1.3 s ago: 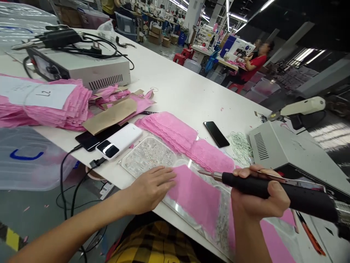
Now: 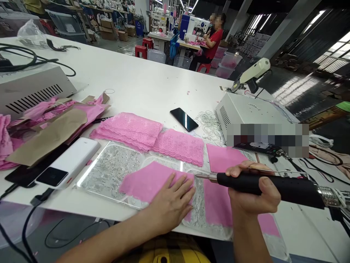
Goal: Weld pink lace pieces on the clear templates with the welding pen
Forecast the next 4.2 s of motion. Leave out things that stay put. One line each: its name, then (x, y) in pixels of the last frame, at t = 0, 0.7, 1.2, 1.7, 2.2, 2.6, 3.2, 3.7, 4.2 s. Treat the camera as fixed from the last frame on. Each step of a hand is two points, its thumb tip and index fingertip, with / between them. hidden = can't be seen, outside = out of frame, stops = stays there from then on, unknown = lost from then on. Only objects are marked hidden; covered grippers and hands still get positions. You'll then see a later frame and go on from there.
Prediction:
black welding pen: (276, 188) (273, 187) (271, 186) (266, 185) (226, 171) (196, 156) (189, 155) (178, 161) (172, 161)
left hand: (194, 207)/(196, 188) (193, 206)/(196, 190) (194, 206)/(196, 189) (195, 208)/(195, 190) (194, 209)/(194, 191) (194, 208)/(193, 193) (194, 210)/(191, 195) (192, 210)/(190, 205) (192, 211)/(192, 203)
right hand: (260, 181)/(253, 170) (255, 180)/(249, 170) (252, 179)/(246, 169) (254, 181)/(248, 173) (217, 167)/(213, 159) (184, 151)/(182, 146) (177, 151)/(178, 147) (167, 158)/(167, 153) (162, 157)/(163, 155)

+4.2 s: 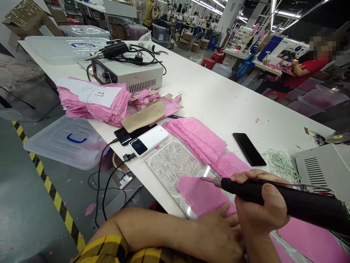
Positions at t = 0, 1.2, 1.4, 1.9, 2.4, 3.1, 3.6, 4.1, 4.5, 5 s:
black welding pen: (281, 199) (250, 195) (248, 195) (245, 194) (312, 212) outside outside outside outside outside
left hand: (244, 257)/(241, 246) (241, 243)/(229, 232) (242, 249)/(229, 242) (241, 258)/(233, 252) unknown
right hand: (263, 186)/(260, 183) (236, 184)/(233, 175) (235, 185)/(231, 176) (235, 186)/(229, 178) (286, 198)/(275, 185) outside outside outside outside outside

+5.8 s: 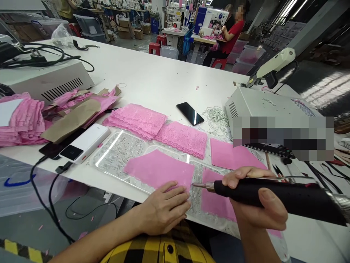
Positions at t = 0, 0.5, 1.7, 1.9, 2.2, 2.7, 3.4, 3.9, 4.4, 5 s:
black welding pen: (275, 195) (297, 185) (307, 192) (306, 190) (298, 189) (288, 184) (286, 182) (333, 198) outside outside
left hand: (187, 213)/(193, 205) (210, 194)/(213, 185) (211, 193)/(215, 187) (219, 201)/(221, 188) (230, 215)/(225, 189) (231, 217)/(227, 191) (231, 217)/(227, 191) (236, 231)/(233, 205) (245, 220)/(244, 196) (246, 221)/(245, 197)
right hand: (264, 189)/(253, 179) (279, 177)/(275, 168) (286, 182)/(280, 170) (291, 184)/(283, 171) (286, 182)/(280, 170) (278, 179)/(270, 167) (268, 175)/(265, 168) (330, 198)/(314, 183) outside outside

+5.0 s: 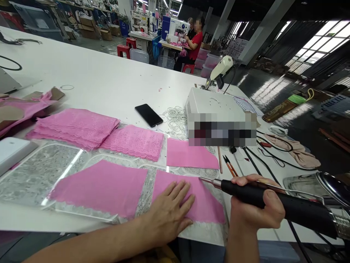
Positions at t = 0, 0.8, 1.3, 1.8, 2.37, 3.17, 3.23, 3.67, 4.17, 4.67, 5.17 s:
black welding pen: (282, 205) (347, 256) outside (349, 261) outside (333, 251) (329, 247) (315, 234) (301, 220) (291, 212) (260, 194)
left hand: (193, 221)/(195, 196) (195, 226)/(200, 207) (193, 226)/(201, 210) (193, 226)/(203, 211) (193, 226)/(201, 211) (197, 231)/(201, 212) (197, 232)/(200, 213) (196, 231)/(200, 211) (196, 232)/(199, 212) (197, 234)/(199, 213) (186, 228)/(187, 213)
right hand: (266, 196)/(260, 186) (327, 243)/(320, 231) (325, 247)/(319, 236) (322, 241)/(314, 233) (335, 260)/(328, 246) (320, 242)/(313, 231) (313, 236)/(307, 225) (294, 223)/(292, 215) (286, 214)/(283, 208) (278, 209)/(275, 203) (251, 192)/(252, 185)

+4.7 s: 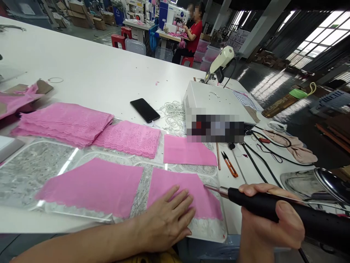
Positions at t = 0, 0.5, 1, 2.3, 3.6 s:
black welding pen: (290, 211) (262, 193) (250, 187) (232, 178) (211, 198)
left hand: (193, 232)/(196, 211) (182, 227)/(184, 212) (154, 216)/(158, 204) (148, 237)/(150, 223) (147, 244)/(148, 231)
right hand: (276, 209)/(273, 202) (250, 192)/(251, 184) (234, 184)/(231, 177) (213, 176)/(212, 171) (199, 199)/(193, 185)

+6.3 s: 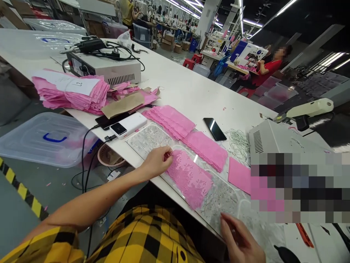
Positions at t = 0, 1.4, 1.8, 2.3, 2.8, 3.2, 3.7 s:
pink lace piece: (189, 180) (186, 178) (186, 178) (185, 174) (193, 168) (184, 105) (176, 120)
pink lace piece: (189, 178) (186, 176) (186, 176) (185, 172) (192, 166) (184, 102) (175, 117)
left hand: (171, 157)/(170, 160) (161, 162)/(163, 164) (159, 162)/(161, 163) (154, 161)/(160, 159) (168, 136)/(168, 141) (167, 95)/(168, 100) (163, 115)/(165, 112)
right hand: (225, 222)/(225, 218) (213, 172)/(213, 177) (211, 183)/(212, 186) unknown

